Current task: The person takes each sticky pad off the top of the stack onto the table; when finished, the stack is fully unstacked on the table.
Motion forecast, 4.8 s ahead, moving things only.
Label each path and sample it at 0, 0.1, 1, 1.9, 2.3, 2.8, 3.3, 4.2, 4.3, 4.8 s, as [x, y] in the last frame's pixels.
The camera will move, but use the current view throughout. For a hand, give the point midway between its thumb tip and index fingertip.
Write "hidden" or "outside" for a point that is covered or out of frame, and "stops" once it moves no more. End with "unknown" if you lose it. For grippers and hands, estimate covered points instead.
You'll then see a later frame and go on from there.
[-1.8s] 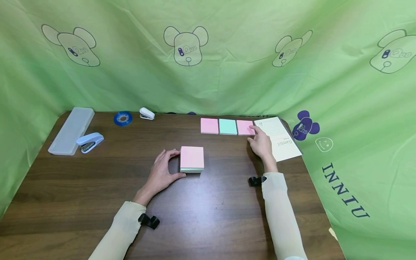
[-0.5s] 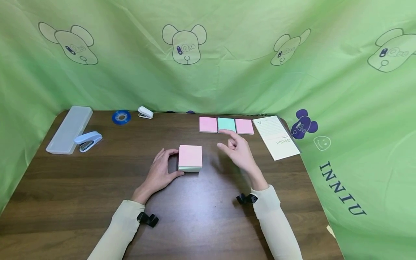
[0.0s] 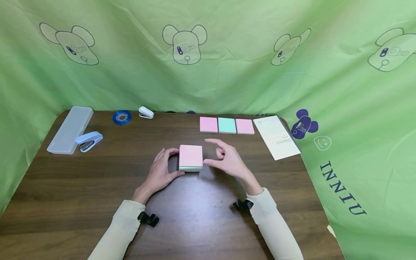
pink sticky pad: [190, 156] [190, 156] [191, 156] [195, 156] [196, 157] [198, 156] [207, 148] [213, 140] [213, 141] [210, 144]
right hand: [206, 152] [205, 154] [199, 158] [203, 159] [204, 160] [205, 159] [214, 151] [220, 143] [220, 143] [217, 145]

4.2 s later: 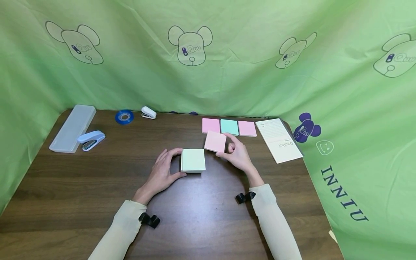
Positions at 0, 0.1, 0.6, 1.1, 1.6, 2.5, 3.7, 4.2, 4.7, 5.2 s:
right hand: [222, 145] [222, 145] [219, 146] [220, 147] [219, 145] [219, 145] [214, 148] [204, 161] stops

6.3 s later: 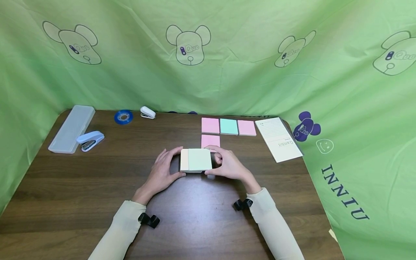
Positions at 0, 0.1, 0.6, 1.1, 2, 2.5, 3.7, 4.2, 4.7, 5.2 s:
pale green sticky pad: [200, 159] [201, 159] [208, 154] [219, 148] [231, 145] stops
right hand: [207, 162] [208, 162] [215, 157] [226, 150] [238, 146] [238, 147] [238, 146] [237, 144] [230, 143] [217, 149]

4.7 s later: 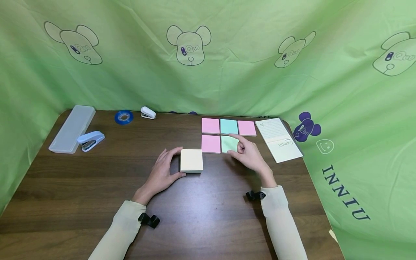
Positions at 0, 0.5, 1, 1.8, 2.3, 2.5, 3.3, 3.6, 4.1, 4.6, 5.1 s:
pale yellow sticky pad: [192, 160] [192, 160] [192, 160] [193, 160] [195, 160] [196, 160] [203, 161] [211, 159] [226, 154] [241, 152] [250, 149]
right hand: [231, 144] [217, 149] [204, 159] [203, 162] [204, 162] [204, 163] [211, 164] [219, 162] [234, 158] [248, 154] [258, 151]

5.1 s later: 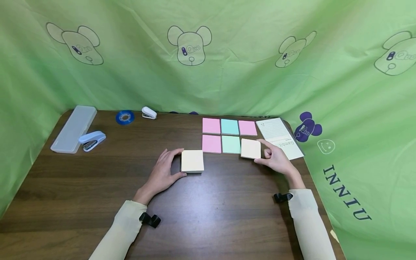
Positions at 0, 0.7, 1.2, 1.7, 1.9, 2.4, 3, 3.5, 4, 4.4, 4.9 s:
right hand: [259, 151] [263, 151] [261, 147] [261, 147] [261, 147] [247, 149] [225, 155] [211, 160] [202, 162] stops

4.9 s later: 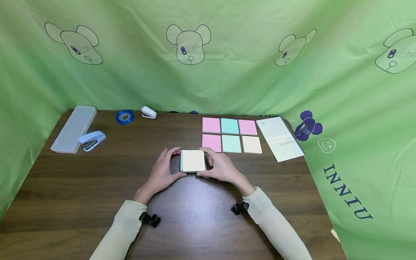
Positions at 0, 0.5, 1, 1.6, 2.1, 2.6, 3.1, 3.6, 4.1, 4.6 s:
pale yellow sticky pad: [194, 160] [198, 161] [203, 164] [213, 164] stops
right hand: [200, 161] [205, 164] [210, 166] [220, 166] [221, 168] [221, 167] [220, 167] [220, 167] [217, 166] [209, 163]

